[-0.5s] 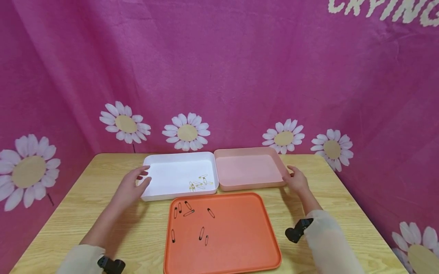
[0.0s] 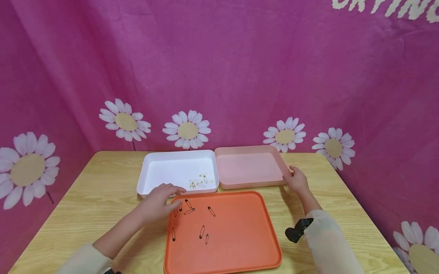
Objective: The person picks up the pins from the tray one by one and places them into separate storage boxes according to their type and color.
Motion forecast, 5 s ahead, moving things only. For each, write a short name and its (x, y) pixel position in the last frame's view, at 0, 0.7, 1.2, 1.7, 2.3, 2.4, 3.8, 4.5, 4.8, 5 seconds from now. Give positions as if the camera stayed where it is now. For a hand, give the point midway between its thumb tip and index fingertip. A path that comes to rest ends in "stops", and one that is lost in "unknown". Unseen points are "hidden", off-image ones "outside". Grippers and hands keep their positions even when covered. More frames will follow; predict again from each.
black safety pin: (202, 231) (202, 232) (203, 231) (204, 234) (208, 201) (209, 191) (227, 166) (228, 172) stops
left hand: (188, 194) (202, 231) (201, 230) (202, 231) (201, 202) (201, 193) (222, 169) (226, 166) (225, 172) (225, 177)

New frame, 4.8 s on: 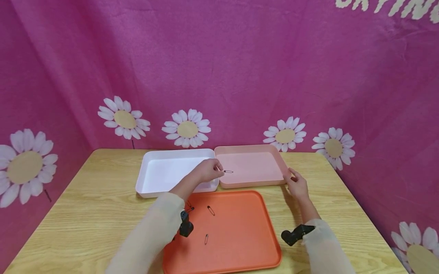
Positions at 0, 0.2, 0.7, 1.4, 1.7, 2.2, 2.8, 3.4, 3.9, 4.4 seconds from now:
small black safety pin: (206, 239) (206, 239) (206, 239) (206, 239) (206, 239) (206, 238) (205, 241) (206, 238) (215, 207) (221, 190)
left hand: (225, 171) (225, 176) (222, 185) (213, 225) (209, 233) (210, 234) (207, 236) (206, 232) (215, 206) (221, 189)

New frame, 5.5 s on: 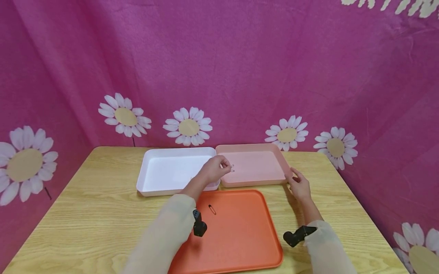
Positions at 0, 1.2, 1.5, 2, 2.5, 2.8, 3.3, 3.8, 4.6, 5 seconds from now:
small black safety pin: (231, 167) (232, 178) stops
black safety pin: (212, 209) (212, 209) (212, 209) (212, 209) (212, 209) (212, 209) (214, 210) (214, 208) (218, 197) (221, 188)
left hand: (231, 167) (229, 170) (225, 178) (217, 191) (212, 206) (211, 204) (212, 204) (210, 204) (215, 194) (216, 185)

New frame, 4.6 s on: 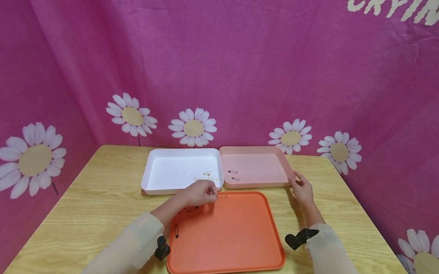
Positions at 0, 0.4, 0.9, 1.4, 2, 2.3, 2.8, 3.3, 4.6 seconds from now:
black safety pin: (222, 197) (224, 189) (225, 179) (224, 175) (230, 171) (231, 168) (235, 165) (231, 176) (231, 176)
left hand: (218, 195) (220, 185) (220, 179) (220, 175) (226, 171) (228, 169) (231, 167) (232, 165) (215, 176)

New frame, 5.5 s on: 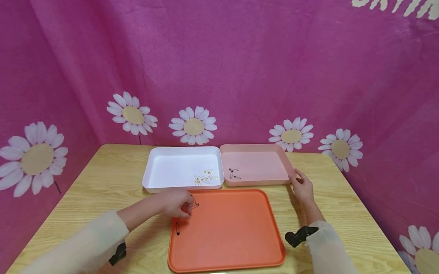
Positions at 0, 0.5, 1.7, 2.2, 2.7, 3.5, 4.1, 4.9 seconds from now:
black safety pin: (178, 228) (179, 229) (184, 222) (199, 198) (213, 185) (223, 176) (229, 171) (234, 165)
left hand: (193, 212) (182, 222) (184, 218) (197, 197) (211, 185) (222, 177) (227, 172) (233, 166)

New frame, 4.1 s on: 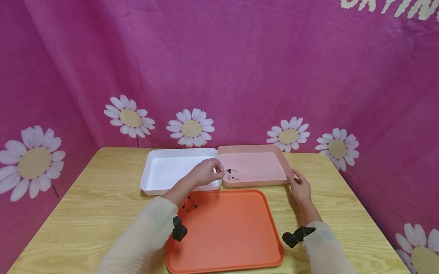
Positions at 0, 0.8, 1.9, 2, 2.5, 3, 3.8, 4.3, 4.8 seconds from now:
black safety pin: (226, 172) (232, 166) (236, 174) stops
left hand: (224, 173) (231, 167) (230, 165) (229, 165) (224, 169) (217, 177) (206, 187) (201, 196) (192, 206)

